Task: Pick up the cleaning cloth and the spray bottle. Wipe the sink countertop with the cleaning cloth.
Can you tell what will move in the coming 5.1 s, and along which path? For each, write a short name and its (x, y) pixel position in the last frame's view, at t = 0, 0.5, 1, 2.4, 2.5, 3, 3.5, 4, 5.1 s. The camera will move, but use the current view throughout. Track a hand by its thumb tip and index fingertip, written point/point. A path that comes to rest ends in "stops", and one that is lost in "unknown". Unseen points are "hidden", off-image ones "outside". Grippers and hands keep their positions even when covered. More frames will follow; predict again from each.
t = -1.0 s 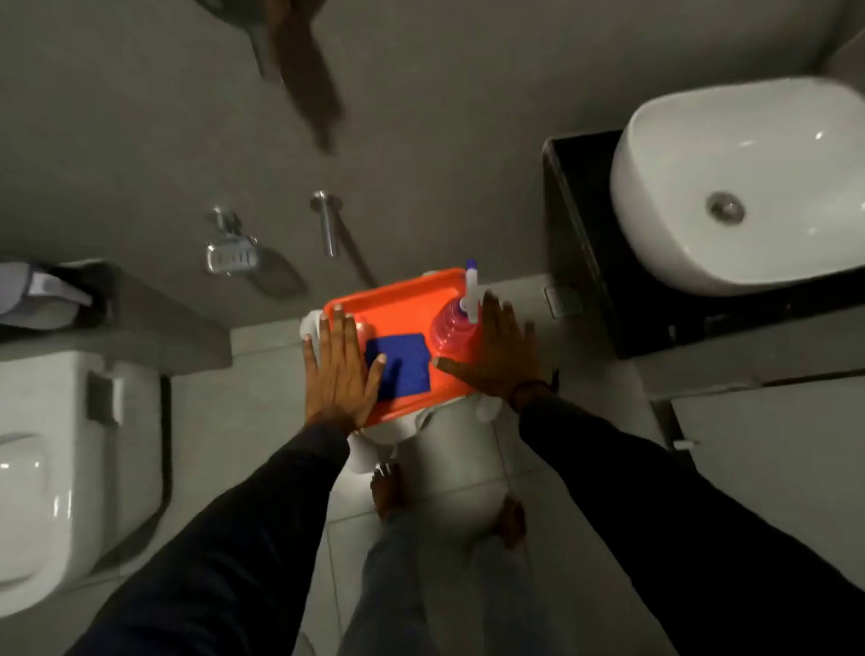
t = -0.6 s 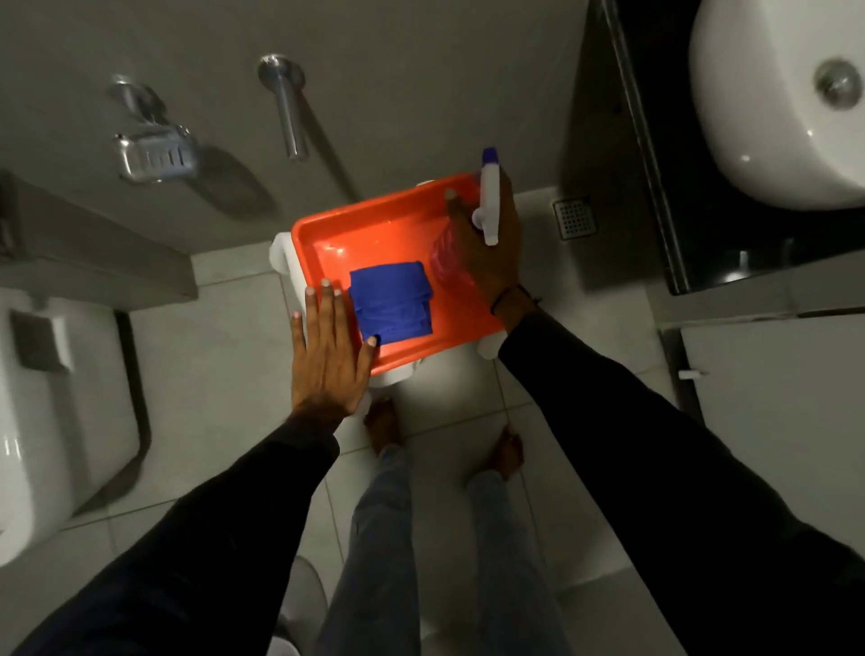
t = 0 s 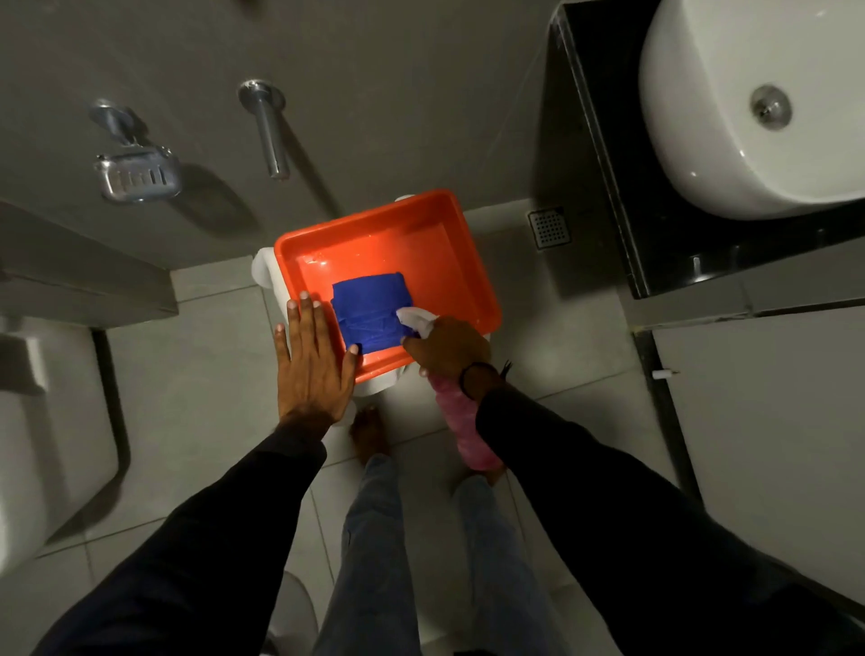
pink spray bottle: (454, 392) (461, 357) (453, 273) (465, 275) stops
blue cleaning cloth: (373, 311) (373, 311) (373, 311) (485, 366) (530, 376) (706, 322) (686, 271) (703, 263) (854, 233)
left hand: (352, 345)/(311, 304) (353, 345)/(311, 304) (354, 344)/(312, 303) (454, 373)/(447, 353) (514, 382)/(506, 361) (676, 312)/(652, 300) (665, 272)/(654, 253) (765, 75)/(712, 39) (753, 86)/(703, 53)
right hand: (405, 341)/(401, 314) (428, 286)/(433, 263) (451, 238)/(450, 247) (501, 375)/(502, 370) (563, 384)/(560, 382) (724, 325)/(758, 348) (700, 289)/(717, 248) (695, 313)/(689, 262) (826, 261)/(833, 219)

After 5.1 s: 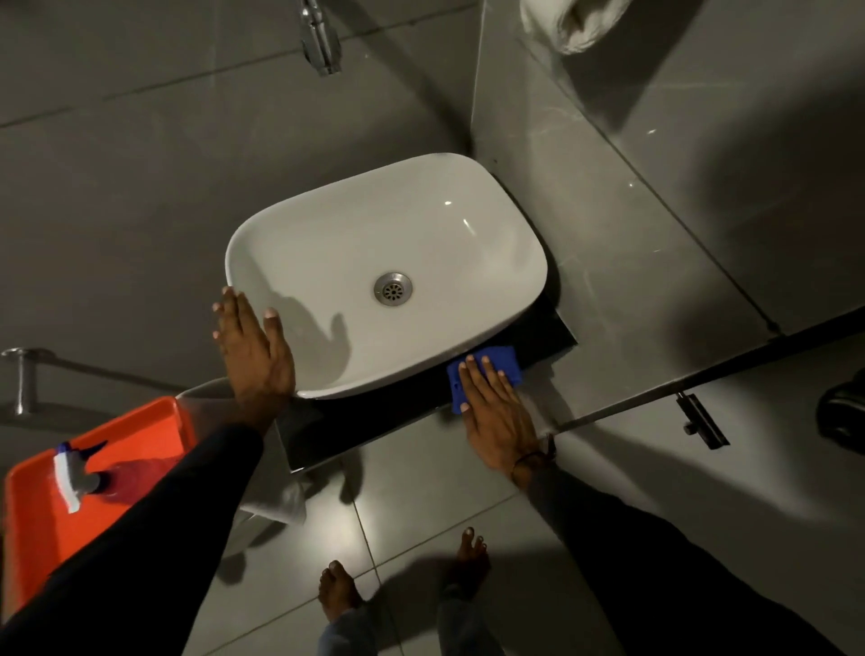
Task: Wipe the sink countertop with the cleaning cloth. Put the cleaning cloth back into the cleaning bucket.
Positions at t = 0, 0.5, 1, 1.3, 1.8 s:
blue cleaning cloth: (484, 376) (314, 448) (310, 455) (282, 489) (87, 579)
left hand: (263, 316)/(233, 297) (234, 407)/(247, 405) (289, 457)/(289, 462) (253, 496)/(254, 500) (56, 590)/(41, 598)
right hand: (461, 407)/(462, 367) (300, 491)/(296, 436) (317, 440)/(347, 440) (285, 485)/(305, 487) (99, 568)/(112, 569)

